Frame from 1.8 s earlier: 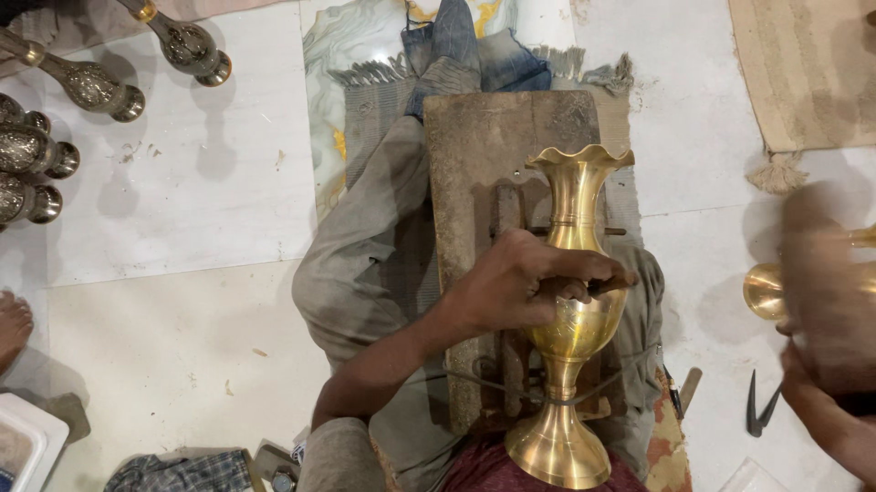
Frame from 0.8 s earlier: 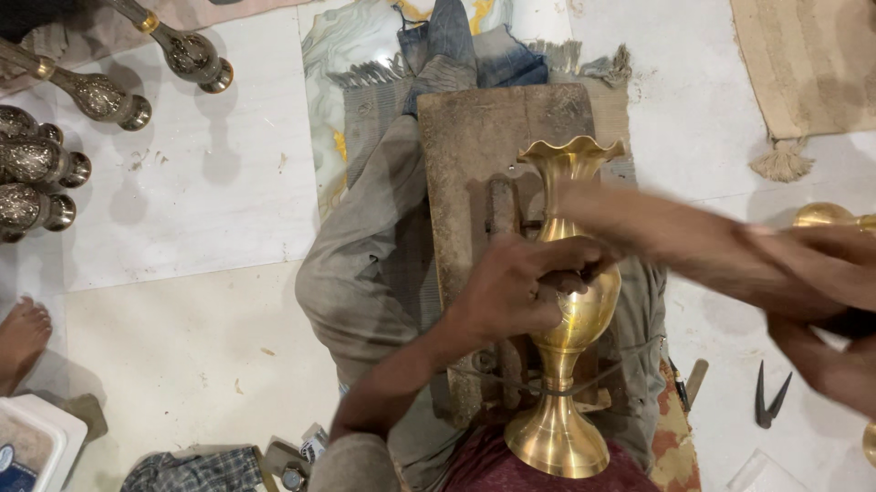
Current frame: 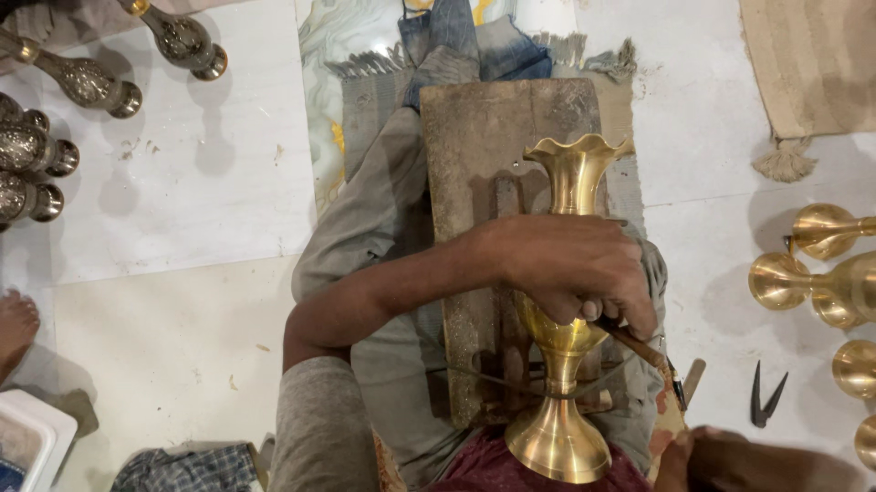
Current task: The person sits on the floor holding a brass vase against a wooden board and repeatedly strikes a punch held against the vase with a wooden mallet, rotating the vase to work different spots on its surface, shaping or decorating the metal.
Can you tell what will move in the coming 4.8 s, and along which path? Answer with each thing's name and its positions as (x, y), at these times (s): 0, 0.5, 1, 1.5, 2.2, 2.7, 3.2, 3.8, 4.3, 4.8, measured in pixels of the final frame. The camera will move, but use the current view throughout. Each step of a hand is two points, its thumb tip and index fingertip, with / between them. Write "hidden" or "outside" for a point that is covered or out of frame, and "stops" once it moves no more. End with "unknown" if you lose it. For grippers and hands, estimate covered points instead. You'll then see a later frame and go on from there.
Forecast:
wooden mallet: (773, 465) (711, 423) (695, 402) (738, 363) (616, 228) (709, 212) (683, 381) (725, 466) (645, 401) (659, 397)
small metal punch: (637, 346) (638, 337) (637, 334) (612, 309) (519, 280) (566, 280) (599, 318) (586, 332) (602, 333) (610, 330)
brass vase with fluted rim: (565, 306) (566, 307) (562, 306) (558, 308) (546, 303) stops
left hand: (604, 311)/(622, 331) (605, 297)/(652, 330) (604, 306)/(649, 330) (585, 322)/(629, 303) (513, 288)/(527, 266) (555, 316)/(572, 273) (569, 318)/(616, 312) (562, 328)/(596, 331) (568, 314)/(608, 325) (574, 307)/(619, 319)
right hand: (687, 427)/(694, 426) (681, 428)/(704, 411) (657, 435)/(694, 398) (723, 417)/(741, 399) (684, 293)/(645, 193) (695, 326)/(693, 237) (698, 417)/(686, 386) (675, 416)/(645, 406) (660, 429)/(658, 409) (626, 436)/(665, 404)

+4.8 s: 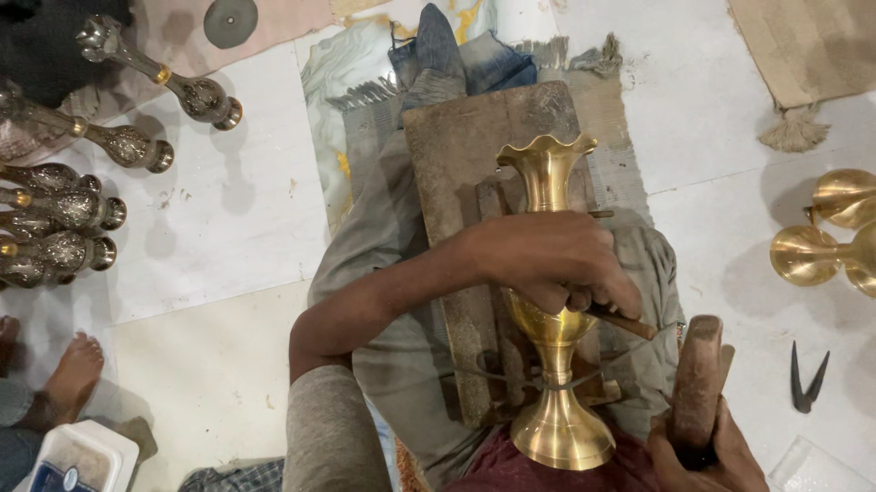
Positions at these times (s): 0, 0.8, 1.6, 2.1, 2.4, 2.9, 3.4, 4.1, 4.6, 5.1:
wooden mallet: (695, 390) (698, 282) (643, 262) (750, 459) (754, 463) (710, 415) (715, 396) (703, 399) (769, 371) (718, 255)
small metal punch: (621, 321) (574, 274) (549, 288) (615, 339) (615, 351) (635, 308) (623, 342) (630, 349) (620, 330) (560, 294)
left hand: (584, 302)/(628, 310) (568, 312)/(581, 263) (561, 322)/(580, 267) (594, 350)/(633, 336) (594, 362)/(627, 344) (589, 334)/(639, 310) (587, 365)/(631, 333) (592, 355)/(634, 334) (594, 349)/(635, 319) (561, 326)/(563, 276)
right hand: (664, 432)/(702, 396) (749, 339)/(746, 256) (720, 299)/(708, 219) (708, 422)/(738, 417) (681, 425)/(694, 456) (652, 421)/(693, 393) (643, 414)/(654, 405) (640, 408)/(659, 407) (692, 385)/(710, 378) (713, 320)/(724, 303)

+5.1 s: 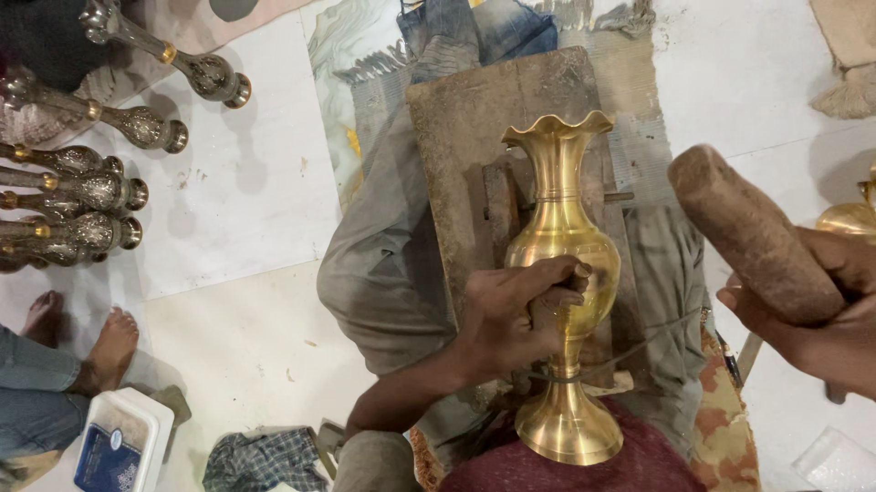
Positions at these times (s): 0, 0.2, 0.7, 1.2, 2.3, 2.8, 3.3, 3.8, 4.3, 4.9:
wooden mallet: (753, 235) (769, 197) (711, 280) (750, 422) (728, 412) (708, 361) (829, 255) (710, 361) (658, 404) (634, 446)
small metal punch: (574, 279) (567, 277) (605, 286) (632, 347) (631, 346) (615, 312) (593, 292) (624, 315) (622, 356) (472, 316)
left hand: (574, 311)/(577, 261) (561, 309)/(569, 259) (594, 328)/(616, 270) (607, 360)/(644, 340) (607, 353)/(639, 337) (599, 337)/(635, 301) (580, 337)/(592, 276) (587, 342)/(633, 305) (619, 336)/(638, 333) (489, 327)/(484, 301)
right hand: (742, 305)/(755, 287) (725, 286)/(735, 270) (733, 338)/(737, 307) (650, 391)/(653, 388) (654, 397)/(666, 399) (702, 385)/(716, 361) (746, 339)/(754, 318) (690, 370)/(705, 357) (638, 406)/(656, 392) (633, 415)/(628, 384)

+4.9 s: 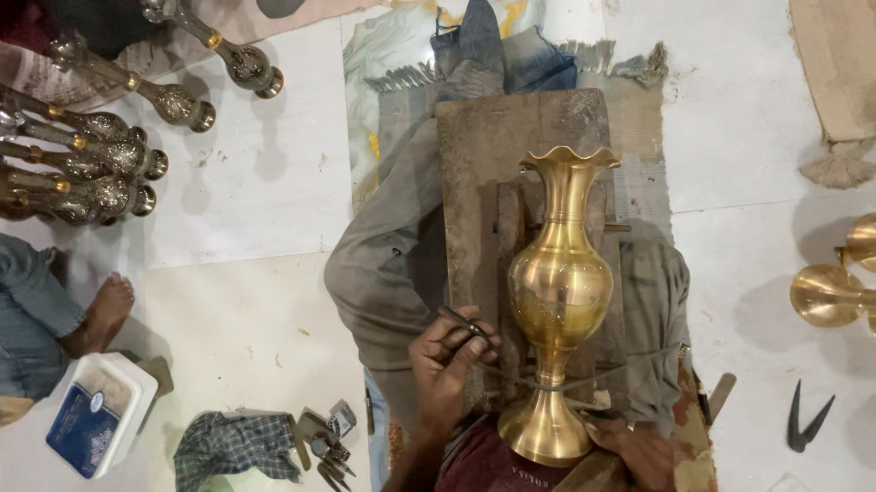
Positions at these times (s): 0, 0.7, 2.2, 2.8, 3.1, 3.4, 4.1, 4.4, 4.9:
wooden mallet: (602, 471) (701, 374) (671, 203) (604, 166) (644, 206) (732, 181) (723, 323) (738, 346) (681, 237)
small metal punch: (464, 324) (545, 221) (546, 262) (544, 271) (556, 261) (572, 261) (585, 284) (598, 297) (554, 271)
brass vase with fluted rim: (560, 295) (579, 297) (585, 313) (578, 310) (581, 310) (579, 308) (574, 310) stops
left hand: (479, 337)/(477, 312) (548, 252)/(561, 211) (550, 280)/(557, 247) (539, 281)/(548, 259) (547, 279)/(556, 249) (553, 295)/(574, 241) (564, 291)/(618, 271) (564, 287)/(617, 283) (536, 279)/(554, 263)
right hand: (604, 441)/(603, 410) (660, 413)/(669, 379) (764, 238)/(664, 172) (723, 206)/(640, 162) (748, 218)/(667, 172) (805, 250)/(763, 164) (801, 394)/(799, 311) (760, 405)/(766, 330) (780, 268)/(703, 191)

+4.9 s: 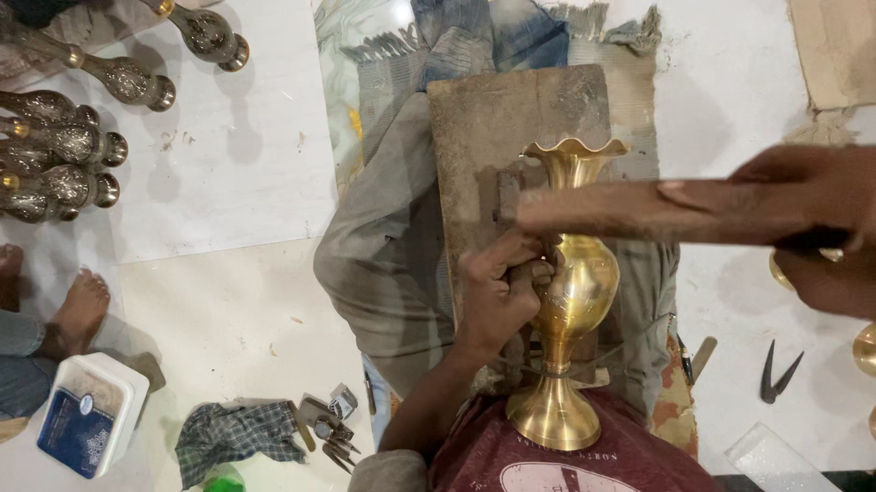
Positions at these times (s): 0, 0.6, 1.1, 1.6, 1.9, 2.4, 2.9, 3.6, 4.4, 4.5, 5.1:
wooden mallet: (673, 213) (608, 158) (650, 170) (756, 244) (703, 313) (689, 338) (673, 249) (611, 189) (678, 241) (715, 255) (695, 328)
small metal punch: (550, 251) (532, 243) (544, 244) (581, 256) (594, 275) (596, 278) (557, 259) (534, 249) (560, 253) (571, 258) (595, 279)
left hand: (533, 259)/(551, 244) (531, 260)/(541, 235) (541, 264)/(554, 230) (547, 279)/(595, 242) (569, 278)/(614, 267) (573, 276)/(615, 266) (545, 270)/(564, 232) (525, 262)/(535, 247) (545, 280)/(569, 241) (555, 286)/(579, 242) (569, 299)/(613, 275)
right hand: (766, 241)/(697, 168) (698, 206)/(621, 153) (730, 222)/(645, 157) (769, 317)/(761, 242) (738, 389)/(739, 319) (678, 375)/(719, 338) (746, 296)/(703, 210) (719, 232)/(647, 185) (744, 300)/(696, 217) (757, 301)/(753, 219) (719, 385)/(748, 325)

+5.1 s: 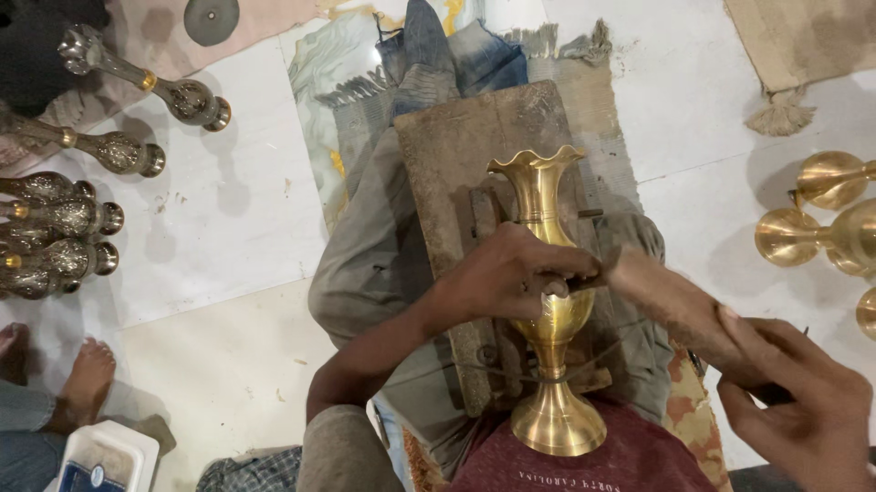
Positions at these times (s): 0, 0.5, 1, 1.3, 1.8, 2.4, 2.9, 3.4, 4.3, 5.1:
wooden mallet: (695, 318) (719, 428) (659, 322) (630, 271) (640, 230) (569, 211) (632, 233) (694, 310) (636, 314) (601, 257)
small metal punch: (586, 282) (600, 330) (540, 259) (549, 269) (533, 270) (520, 265) (543, 268) (575, 283) (539, 276) (515, 293)
left hand: (564, 305)/(602, 275) (572, 310)/(620, 319) (539, 284)/(550, 254) (532, 278)/(547, 245) (523, 276)/(533, 256) (521, 277)/(529, 264) (541, 298)/(544, 254) (563, 307)/(588, 276) (536, 294)/(546, 262) (512, 295)/(520, 281)
right hand: (730, 373)/(746, 308) (670, 404)/(701, 381) (640, 365)/(676, 314) (652, 329)/(658, 263) (734, 255)/(647, 190) (691, 237)/(589, 201) (704, 283)/(650, 202) (689, 364)/(693, 302) (621, 359)/(652, 309) (699, 272)/(611, 222)

